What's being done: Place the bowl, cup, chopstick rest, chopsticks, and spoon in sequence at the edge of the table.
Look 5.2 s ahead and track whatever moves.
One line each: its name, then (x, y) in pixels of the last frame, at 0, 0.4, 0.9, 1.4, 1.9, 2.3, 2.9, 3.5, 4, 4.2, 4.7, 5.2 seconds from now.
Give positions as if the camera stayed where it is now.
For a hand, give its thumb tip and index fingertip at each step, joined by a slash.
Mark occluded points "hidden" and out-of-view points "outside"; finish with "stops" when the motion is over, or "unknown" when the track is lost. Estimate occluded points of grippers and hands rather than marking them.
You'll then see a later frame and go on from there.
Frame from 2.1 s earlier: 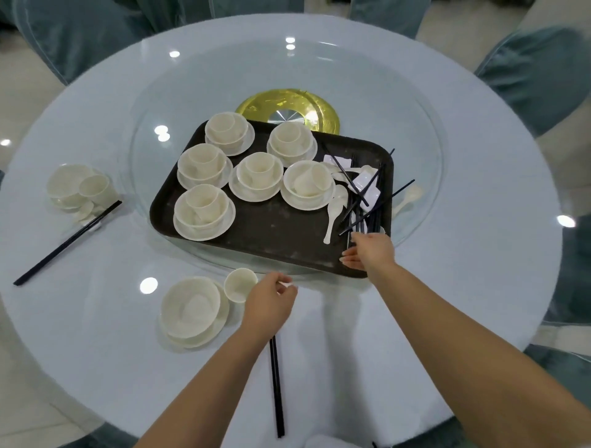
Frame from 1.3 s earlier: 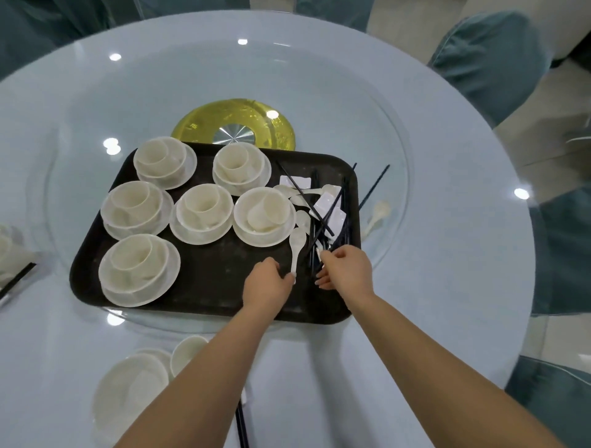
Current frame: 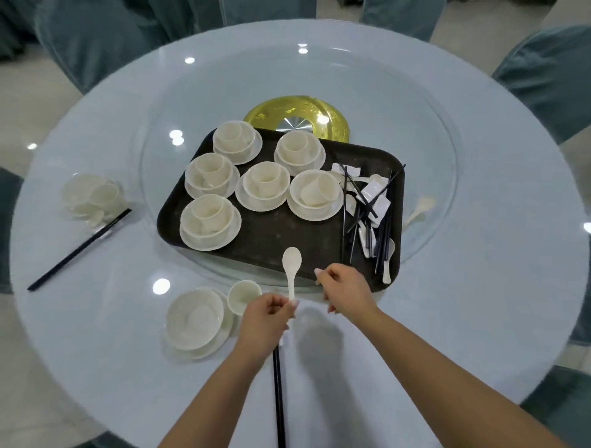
white ceramic spoon: (292, 269) (266, 327) (254, 352) (253, 348) stops
white ceramic spoon: (421, 209) (421, 209) (421, 209) (421, 209) (421, 209) (421, 209) (421, 209) (419, 193) (334, 238) (324, 240) (399, 191) (399, 191)
dark brown serving tray: (285, 206) (285, 206) (285, 206) (285, 206) (285, 206) (285, 206) (285, 206) (285, 206) (285, 206) (285, 206) (292, 202) (305, 201)
round glass turntable: (297, 162) (297, 162) (297, 162) (297, 162) (297, 162) (297, 162) (297, 162) (297, 162) (297, 162) (297, 162) (306, 163) (310, 163)
left hand: (295, 297)/(292, 309) (266, 368)/(265, 378) (252, 385)/(259, 397) (249, 384)/(256, 394) (242, 379)/(243, 383) (229, 308)/(231, 312) (341, 257)/(341, 260) (335, 264)/(337, 266) (308, 277)/(305, 266) (304, 291)/(301, 266) (300, 301)/(304, 266) (325, 321)/(320, 289)
right hand: (318, 269)/(321, 286) (270, 336)/(270, 350) (263, 372)/(258, 384) (265, 371)/(260, 380) (271, 364)/(264, 374) (304, 289)/(300, 296) (423, 235)/(418, 240) (414, 207)/(409, 213) (339, 241)/(341, 251) (330, 255)/(335, 260) (341, 316)/(333, 278) (371, 311)/(359, 271)

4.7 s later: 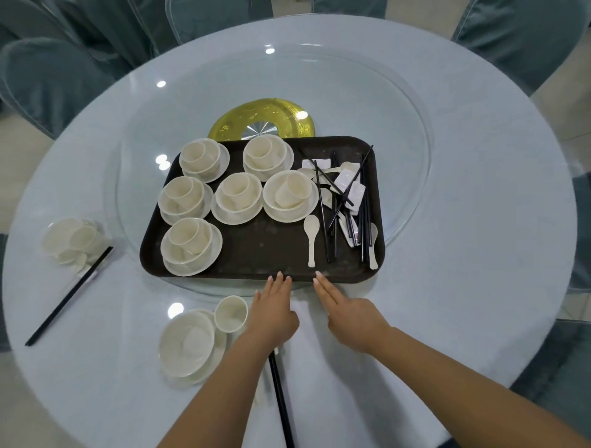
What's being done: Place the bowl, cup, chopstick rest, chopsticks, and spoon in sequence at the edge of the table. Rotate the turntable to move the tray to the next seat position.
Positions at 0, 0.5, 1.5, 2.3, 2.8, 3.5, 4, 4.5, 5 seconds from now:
dark brown serving tray: (266, 208) (279, 204) (312, 191) (325, 179) (325, 179) (325, 179) (325, 179) (339, 175) (350, 167)
round glass turntable: (273, 166) (278, 164) (279, 163) (271, 159) (271, 159) (271, 159) (271, 159) (294, 147) (300, 139)
left hand: (287, 306)/(286, 270) (312, 322)/(305, 290) (307, 359)/(296, 324) (379, 345)/(353, 317) (442, 341)/(409, 315) (494, 257)/(459, 248) (472, 244)/(438, 240) (443, 269)/(412, 271) (424, 243)/(400, 249)
right hand: (331, 312)/(317, 276) (360, 302)/(342, 264) (347, 304)/(334, 266) (425, 296)/(405, 260) (508, 291)/(482, 254) (528, 214)/(499, 191) (477, 214)/(449, 193) (424, 222)/(392, 203) (431, 197)/(403, 191)

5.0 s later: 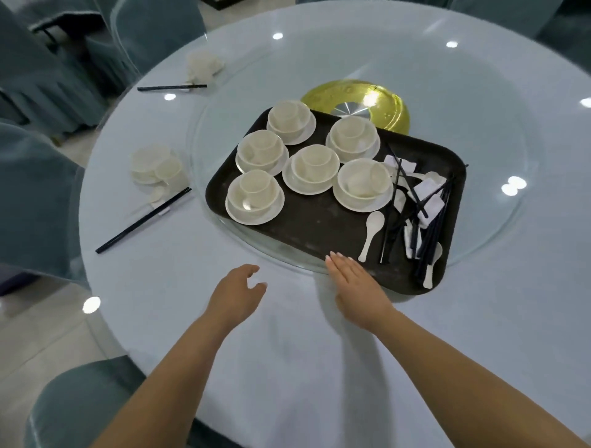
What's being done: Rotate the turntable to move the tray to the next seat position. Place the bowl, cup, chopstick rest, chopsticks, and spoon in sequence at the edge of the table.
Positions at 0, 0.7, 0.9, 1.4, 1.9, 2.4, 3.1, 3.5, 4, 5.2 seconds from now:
dark brown serving tray: (339, 197) (378, 189) (390, 188) (390, 188) (390, 188) (390, 188) (390, 188) (390, 188) (390, 188) (380, 193)
white bowl on saucer: (254, 198) (300, 224) (310, 229) (324, 235) (289, 255) (256, 308) (250, 307) (256, 304) (255, 303) (251, 303)
small white cup: (256, 187) (256, 187) (310, 217) (325, 223) (287, 247) (257, 298) (253, 298) (302, 275) (301, 282) (303, 288)
left hand: (264, 280)/(257, 266) (278, 232)/(288, 227) (290, 231)/(292, 231) (311, 236)/(311, 224) (265, 266)/(271, 249) (222, 327)/(230, 303) (222, 325)/(211, 313) (227, 326)/(212, 308) (225, 307)/(210, 288) (325, 251)/(326, 235)
right hand: (342, 287)/(329, 252) (357, 258)/(363, 243) (373, 248)/(381, 238) (351, 231)/(351, 241) (309, 262)/(317, 244) (266, 321)/(273, 307) (242, 319)/(248, 278) (277, 288)/(308, 252) (284, 297)/(309, 260) (396, 279)/(410, 250)

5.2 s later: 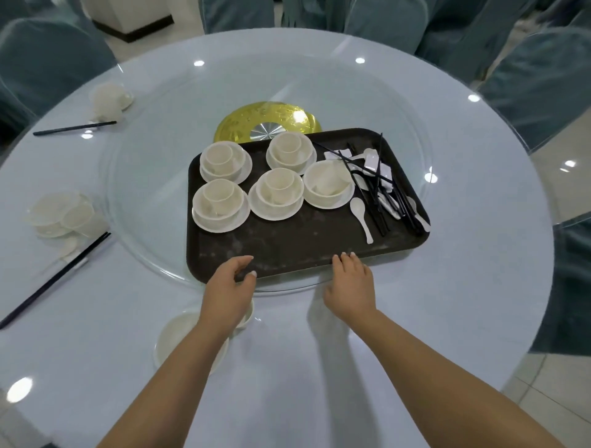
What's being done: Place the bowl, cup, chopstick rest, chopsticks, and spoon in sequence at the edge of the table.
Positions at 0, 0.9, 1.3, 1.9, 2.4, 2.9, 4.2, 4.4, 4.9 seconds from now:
dark brown serving tray: (301, 205) (258, 211) stops
small white cup: (244, 314) (244, 314) (244, 314) (244, 314) (244, 314) (244, 314) (244, 314) (236, 311) (230, 310)
white chopstick rest: (385, 176) (385, 176) (346, 215) (352, 225) (324, 252) (254, 316) (248, 359) stops
left hand: (252, 271)/(252, 256) (268, 282)/(265, 271) (257, 282)/(256, 270) (256, 283)/(255, 271) (268, 284)/(270, 275) (243, 322)/(247, 314) (216, 377)/(218, 379) (224, 374)/(224, 374) (219, 372)/(215, 366)
right hand: (328, 282)/(337, 252) (291, 296)/(282, 279) (349, 227)/(353, 211) (345, 226)/(359, 217) (329, 251)/(332, 258) (266, 315)/(263, 326) (269, 345)/(274, 340) (245, 328)/(256, 297) (238, 335)/(256, 300)

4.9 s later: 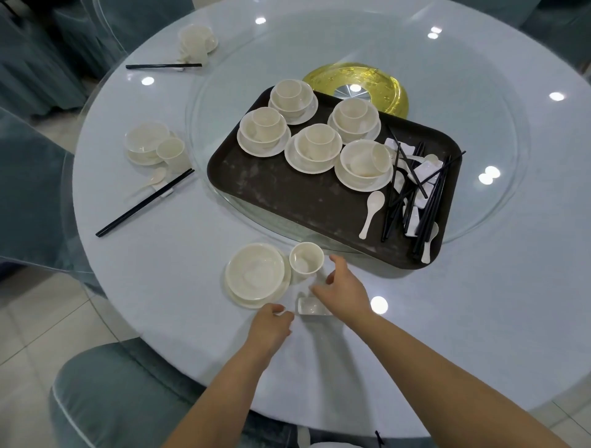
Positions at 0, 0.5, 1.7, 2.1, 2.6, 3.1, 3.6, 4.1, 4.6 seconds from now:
white ceramic spoon: (373, 211) (373, 211) (373, 211) (372, 209) (359, 211) (328, 303) (305, 309) stops
left hand: (289, 312)/(282, 308) (279, 312)/(275, 298) (298, 311)/(299, 307) (307, 311)/(309, 312) (308, 311)/(311, 313) (329, 314)/(336, 323) (306, 319)/(311, 326) (304, 321)/(309, 333) (305, 321)/(312, 332)
right hand: (310, 284)/(328, 256) (323, 304)/(323, 288) (366, 251)/(364, 251) (360, 229)/(375, 233) (362, 236)/(363, 244) (329, 337)/(332, 348) (328, 301)/(328, 287) (326, 310)/(322, 295) (325, 312)/(323, 296)

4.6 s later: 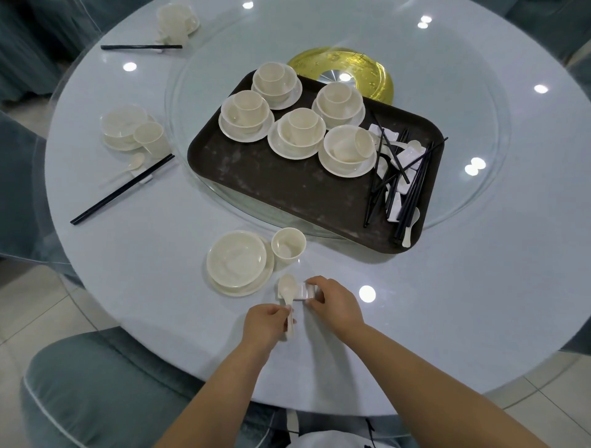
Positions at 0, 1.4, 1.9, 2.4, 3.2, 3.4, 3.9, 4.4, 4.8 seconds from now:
white ceramic spoon: (288, 297) hidden hidden hidden (301, 339) stops
white chopstick rest: (298, 291) (321, 292) hidden hidden hidden hidden hidden hidden hidden
pair of black chopsticks: (415, 196) (426, 180) (421, 188) (413, 195) (340, 256) (330, 249) (321, 254) (331, 249) (334, 259)
left hand: (287, 306)/(294, 317) (339, 242)/(340, 257) (356, 242)/(359, 254) (347, 254)/(354, 265) (327, 259)/(337, 266) (325, 263)/(329, 269) (316, 278)/(320, 283) (317, 273)/(323, 270) (323, 285)/(330, 291)
right hand: (308, 297)/(306, 281) (400, 210)/(412, 211) (393, 213)/(401, 222) (392, 215)/(391, 232) (328, 294)/(327, 304) (318, 295)/(317, 304) (301, 295)/(327, 304) (328, 241)/(332, 253) (337, 231)/(338, 231)

